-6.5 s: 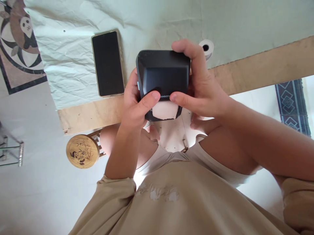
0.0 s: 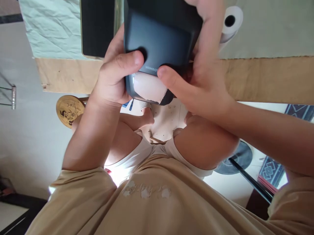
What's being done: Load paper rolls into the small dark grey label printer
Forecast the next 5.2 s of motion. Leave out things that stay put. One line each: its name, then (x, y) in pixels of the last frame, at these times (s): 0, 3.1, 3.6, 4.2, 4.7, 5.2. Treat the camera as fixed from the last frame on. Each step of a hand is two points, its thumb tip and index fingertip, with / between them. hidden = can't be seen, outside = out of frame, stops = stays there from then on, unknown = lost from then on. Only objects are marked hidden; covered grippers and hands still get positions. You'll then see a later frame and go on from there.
dark grey label printer: (158, 51) (152, 54) (156, 56) (156, 55) (157, 57) (155, 60)
thin white paper roll with wide black core: (149, 87) hidden hidden (300, 19) stops
thick white paper roll with narrow core: (230, 26) (230, 26) (230, 26) (230, 26) (254, 25) (174, 46)
left hand: (130, 49)/(134, 33) (129, 24)/(151, 39) (135, 21)/(162, 39) (134, 24)/(154, 34) (135, 29)/(154, 34) (135, 28)/(153, 30)

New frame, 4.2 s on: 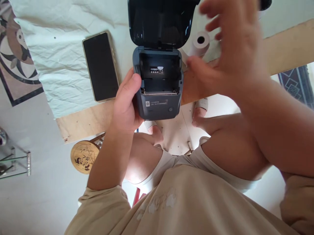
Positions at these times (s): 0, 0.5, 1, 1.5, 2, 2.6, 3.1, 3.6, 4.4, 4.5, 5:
thick white paper roll with narrow core: (199, 46) (217, 36) (168, 69) (160, 86) (164, 89) (164, 106) (162, 109) (163, 109) (160, 84) (163, 85) (169, 88)
left hand: (139, 67)/(152, 67) (139, 70)/(152, 67) (140, 69)/(151, 65) (138, 75)/(152, 76) (162, 106)/(145, 52) (160, 109)/(141, 53) (148, 81)/(147, 64) (127, 69)/(143, 59) (140, 73)/(158, 68) (140, 71)/(159, 69) (142, 75)/(156, 66)
right hand: (201, 57)/(205, 11) (214, 46)/(212, 9) (169, 72)/(159, 50) (169, 97)/(171, 96) (201, 30)/outside (174, 90)/(174, 84) (167, 94)/(164, 49) (175, 94)/(167, 50) (194, 63)/(182, 45) (191, 65)/(180, 55) (182, 91)/(175, 67)

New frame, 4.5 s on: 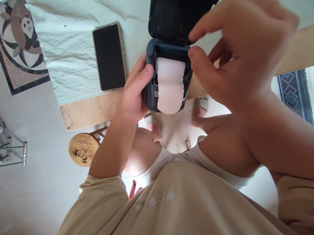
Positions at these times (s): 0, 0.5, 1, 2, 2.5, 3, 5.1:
thin white paper roll with wide black core: (255, 18) (255, 18) hidden hidden (178, 100) (173, 56) (167, 107)
thick white paper roll with narrow core: (171, 73) (175, 76) (233, 30) (205, 52) stops
left hand: (150, 59)/(168, 58) (152, 62)/(165, 55) (148, 57)/(160, 49) (148, 60)/(159, 54) (149, 57)/(161, 56) (149, 59)/(164, 56) (158, 83)/(162, 62)
right hand: (198, 56)/(188, 47) (187, 82)/(182, 57) (213, 53)/(217, 30) unknown

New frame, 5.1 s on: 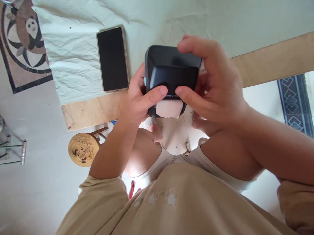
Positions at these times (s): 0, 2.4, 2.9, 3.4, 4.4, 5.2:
dark grey label printer: (171, 80) (166, 77) (165, 72) (167, 73) stops
thin white paper roll with wide black core: (169, 108) hidden (260, 22) (258, 23) stops
thick white paper roll with narrow core: (207, 56) (207, 56) (207, 56) (207, 54) (175, 60) (174, 60)
left hand: (161, 85)/(166, 65) (146, 59)/(162, 66) (153, 61)/(166, 55) (155, 66)/(163, 64) (151, 64)/(163, 58) (151, 64)/(163, 57)

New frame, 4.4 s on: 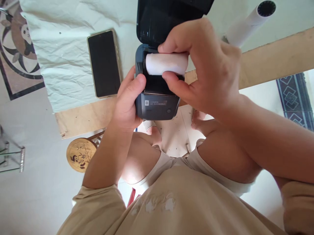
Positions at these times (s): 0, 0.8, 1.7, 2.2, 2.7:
dark grey label printer: (159, 78) (158, 79) (162, 78) (167, 68) (161, 73)
thick white paper roll with narrow core: (166, 64) (165, 65) (164, 85) (171, 93) (169, 104)
left hand: (140, 69)/(154, 62) (140, 69)/(154, 61) (161, 96)/(152, 50) (166, 107)/(143, 41) (159, 86)/(146, 49)
right hand: (169, 73)/(165, 56) (175, 66)/(172, 71) (209, 29)/(203, 7) (188, 76)/(186, 66) (181, 83)/(178, 54)

